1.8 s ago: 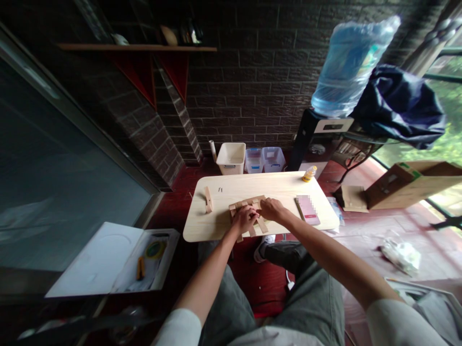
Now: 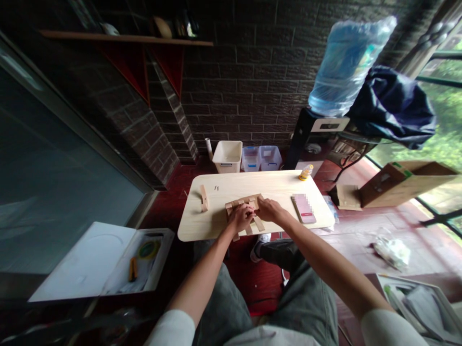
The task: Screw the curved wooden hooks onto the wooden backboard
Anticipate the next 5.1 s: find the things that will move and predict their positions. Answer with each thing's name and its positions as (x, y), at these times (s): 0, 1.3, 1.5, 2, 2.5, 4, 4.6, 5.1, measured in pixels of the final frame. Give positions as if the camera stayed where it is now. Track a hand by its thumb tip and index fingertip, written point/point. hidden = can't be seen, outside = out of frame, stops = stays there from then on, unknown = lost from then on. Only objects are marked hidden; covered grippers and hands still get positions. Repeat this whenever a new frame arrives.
right hand: (256, 210)/(258, 203) (254, 206)/(253, 204) (255, 209)/(251, 205) (256, 212)/(249, 202) (255, 210)/(248, 206) (258, 210)/(258, 207) (257, 210)/(256, 205) (257, 211)/(253, 206)

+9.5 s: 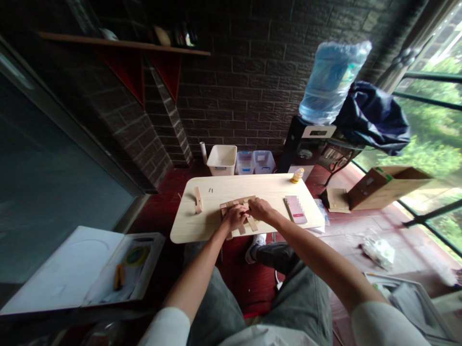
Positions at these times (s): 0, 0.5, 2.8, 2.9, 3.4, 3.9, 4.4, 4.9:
curved wooden hook: (198, 200) (198, 200) (254, 183) (261, 188) (258, 203) (261, 205) (259, 204) (270, 201)
small yellow and black screwdriver: (249, 211) (252, 212) (290, 226) (290, 225) (283, 228) (280, 222) (276, 217) (281, 211)
left hand: (247, 214)/(248, 215) (248, 215)/(249, 216) (257, 199)/(256, 192) (263, 204)/(263, 197) (266, 217)/(264, 210) (254, 202)/(255, 199) (236, 208)/(234, 206) (233, 219)/(231, 214)
right hand: (247, 212)/(250, 208) (249, 213)/(255, 208) (279, 223)/(281, 230) (280, 223)/(281, 229) (274, 228)/(271, 221) unknown

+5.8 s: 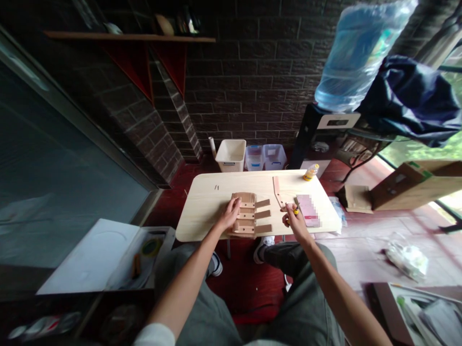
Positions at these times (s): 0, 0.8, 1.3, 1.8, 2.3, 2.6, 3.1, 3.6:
curved wooden hook: (278, 194) (270, 220) (247, 222) (250, 219) (244, 225) (242, 222) (248, 189) (250, 191)
small yellow and black screwdriver: (296, 210) (290, 217) (269, 216) (280, 245) (285, 246) (280, 228) (272, 191) (270, 189)
left hand: (239, 203)/(239, 200) (255, 226)/(261, 219) (254, 217)/(254, 212) (249, 205)/(253, 204) (238, 218)/(245, 217) (235, 224)/(237, 223) (239, 190)/(238, 188) (240, 193)/(240, 188)
right hand: (287, 207)/(285, 211) (281, 218)/(279, 217) (260, 217)/(256, 205) (266, 255)/(262, 237) (271, 251)/(263, 237) (272, 235)/(263, 227) (267, 196)/(262, 188) (266, 193)/(262, 189)

